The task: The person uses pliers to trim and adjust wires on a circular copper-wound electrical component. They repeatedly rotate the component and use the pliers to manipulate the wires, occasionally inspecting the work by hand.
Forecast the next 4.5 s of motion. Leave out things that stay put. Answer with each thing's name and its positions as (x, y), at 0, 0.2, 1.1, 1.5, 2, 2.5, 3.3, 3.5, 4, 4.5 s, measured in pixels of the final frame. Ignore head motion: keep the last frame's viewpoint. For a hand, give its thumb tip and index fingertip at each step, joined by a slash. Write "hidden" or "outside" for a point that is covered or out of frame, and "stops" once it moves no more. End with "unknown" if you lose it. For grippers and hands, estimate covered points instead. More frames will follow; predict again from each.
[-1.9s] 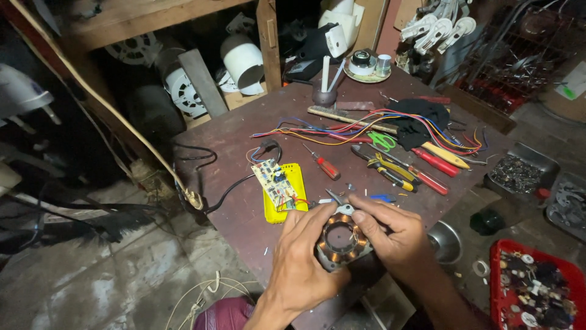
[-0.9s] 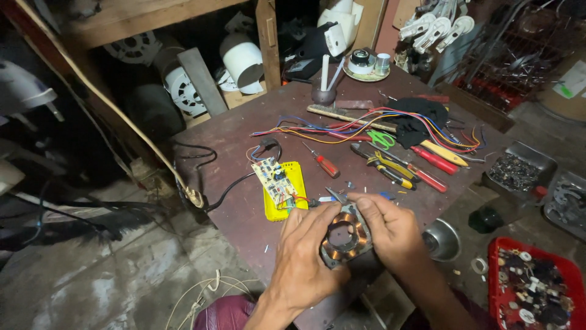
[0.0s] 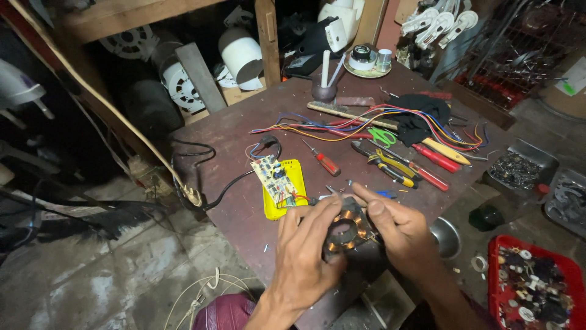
copper-wound motor stator: (346, 229) (347, 224) (341, 223) (340, 225) (343, 227) (343, 223) (347, 217) (346, 219) (345, 227) (348, 228)
left hand: (333, 253)/(339, 203) (333, 242)/(335, 204) (333, 237)/(334, 210) (339, 237)/(333, 211) (339, 241)/(333, 207) (347, 253)/(319, 194) (354, 247)/(327, 195) (366, 265)/(318, 194) (354, 259)/(327, 199) (355, 258)/(330, 201)
right hand: (371, 205)/(357, 188) (374, 209)/(361, 192) (358, 231)/(363, 223) (355, 236)/(358, 219) (358, 234)/(381, 214) (363, 216)/(348, 201) (375, 209)/(371, 192) (372, 208)/(366, 191) (369, 211)/(359, 203) (372, 208)/(358, 207)

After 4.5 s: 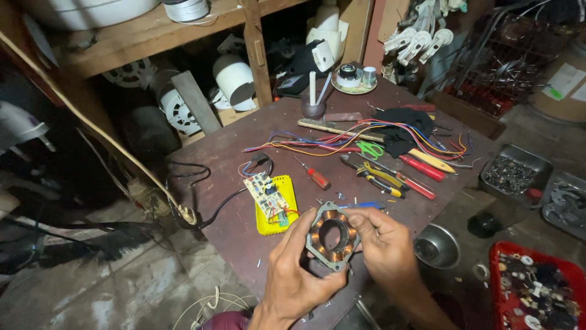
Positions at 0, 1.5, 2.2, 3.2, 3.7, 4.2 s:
copper-wound motor stator: (331, 236) (322, 231) (319, 228) (331, 233) (339, 236) (323, 227)
left hand: (339, 264)/(312, 211) (327, 253)/(310, 208) (334, 253)/(302, 204) (330, 254)/(314, 216) (331, 258)/(322, 220) (325, 250)/(306, 201)
right hand: (353, 216)/(342, 216) (347, 237)/(346, 230) (356, 234)/(353, 230) (353, 220)/(345, 208) (363, 214)/(349, 217) (359, 219)/(348, 209)

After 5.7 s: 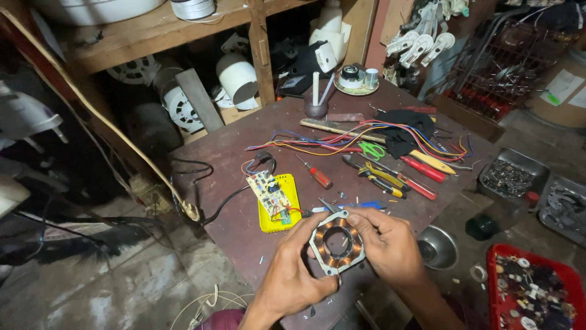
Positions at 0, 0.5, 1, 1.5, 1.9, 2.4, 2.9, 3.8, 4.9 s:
copper-wound motor stator: (337, 242) (339, 243) (332, 236) (335, 241) (333, 237) (327, 231) (328, 229) (317, 226) (328, 236)
left hand: (332, 277)/(327, 214) (331, 276)/(329, 215) (323, 269)/(322, 210) (321, 266)/(333, 216) (323, 268)/(326, 212) (306, 248)/(319, 211) (306, 245)/(308, 202) (338, 250)/(291, 202) (331, 259)/(314, 210)
right hand: (352, 217)/(345, 214) (352, 217)/(344, 209) (363, 205)/(350, 197) (348, 218)/(340, 208) (363, 208)/(349, 197) (346, 237)/(344, 212) (348, 233)/(347, 216) (339, 245)/(344, 226) (349, 225)/(342, 215)

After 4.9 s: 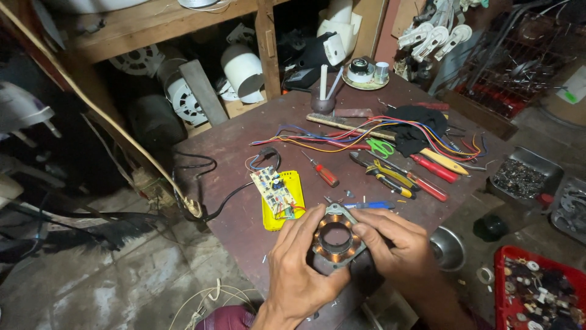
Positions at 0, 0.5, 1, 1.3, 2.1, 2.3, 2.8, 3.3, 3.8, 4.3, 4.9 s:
copper-wound motor stator: (336, 237) (336, 236) (338, 233) (332, 229) (338, 233) (340, 233) (338, 233) (337, 230) (323, 225) (322, 226) (337, 237)
left hand: (339, 260)/(323, 209) (338, 261)/(320, 208) (339, 261)/(323, 207) (337, 257)/(318, 203) (328, 251)/(328, 213) (331, 253)/(328, 215) (330, 252)/(326, 215) (330, 247)/(324, 212) (330, 249)/(308, 198) (326, 251)/(310, 203) (337, 270)/(327, 208)
right hand: (358, 226)/(351, 215) (358, 220)/(348, 215) (367, 207)/(355, 207) (362, 217)/(356, 203) (353, 220)/(343, 211) (358, 218)/(348, 216) (358, 216)/(345, 211) (365, 213)/(348, 209) (353, 227)/(348, 215) (351, 233)/(348, 219) (361, 225)/(357, 203)

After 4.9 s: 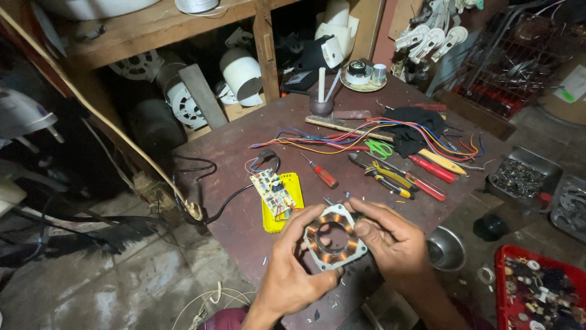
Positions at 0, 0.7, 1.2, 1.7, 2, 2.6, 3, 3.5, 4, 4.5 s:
copper-wound motor stator: (334, 237) (341, 246) (334, 237) (338, 240) (340, 239) (336, 236) (331, 229) (325, 231) (321, 232) (313, 222)
left hand: (335, 270)/(324, 208) (341, 277)/(334, 218) (332, 264)/(327, 211) (325, 263)/(336, 218) (328, 262)/(338, 221) (317, 257)/(329, 215) (316, 254)/(312, 199) (338, 249)/(305, 199) (335, 249)/(299, 198) (332, 244)/(291, 188)
right hand: (358, 225)/(354, 204) (360, 214)/(347, 213) (368, 216)/(353, 202) (351, 221)/(349, 207) (356, 216)/(351, 207) (353, 220)/(351, 208) (354, 223)/(352, 199) (348, 225)/(347, 215) (351, 217)/(342, 210) (571, 170)/(547, 168)

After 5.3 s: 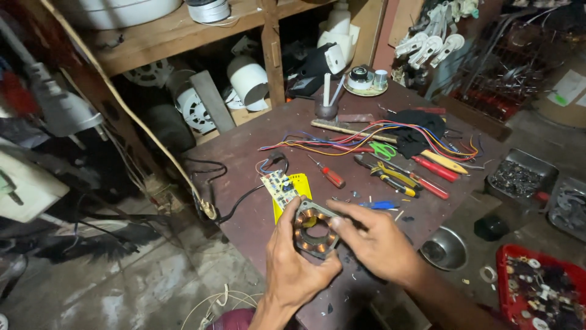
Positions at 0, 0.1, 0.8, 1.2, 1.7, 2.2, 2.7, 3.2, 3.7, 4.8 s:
copper-wound motor stator: (317, 229) (316, 231) (318, 234) (319, 232) (321, 237) (321, 235) (323, 239) (325, 240) (328, 241) (330, 239)
left hand: (328, 248)/(297, 199) (327, 247)/(298, 199) (329, 249)/(302, 204) (330, 253)/(301, 202) (331, 248)/(309, 205) (331, 258)/(304, 205) (324, 253)/(317, 216) (326, 255)/(317, 218) (326, 256)/(316, 217) (329, 251)/(323, 221)
right hand: (335, 222)/(327, 205) (328, 224)/(321, 203) (335, 221)/(325, 202) (340, 214)/(326, 204) (340, 231)/(332, 223) (360, 214)/(349, 207) (339, 233)/(334, 214) (337, 231)/(332, 213) (347, 221)/(334, 215) (349, 231)/(347, 235)

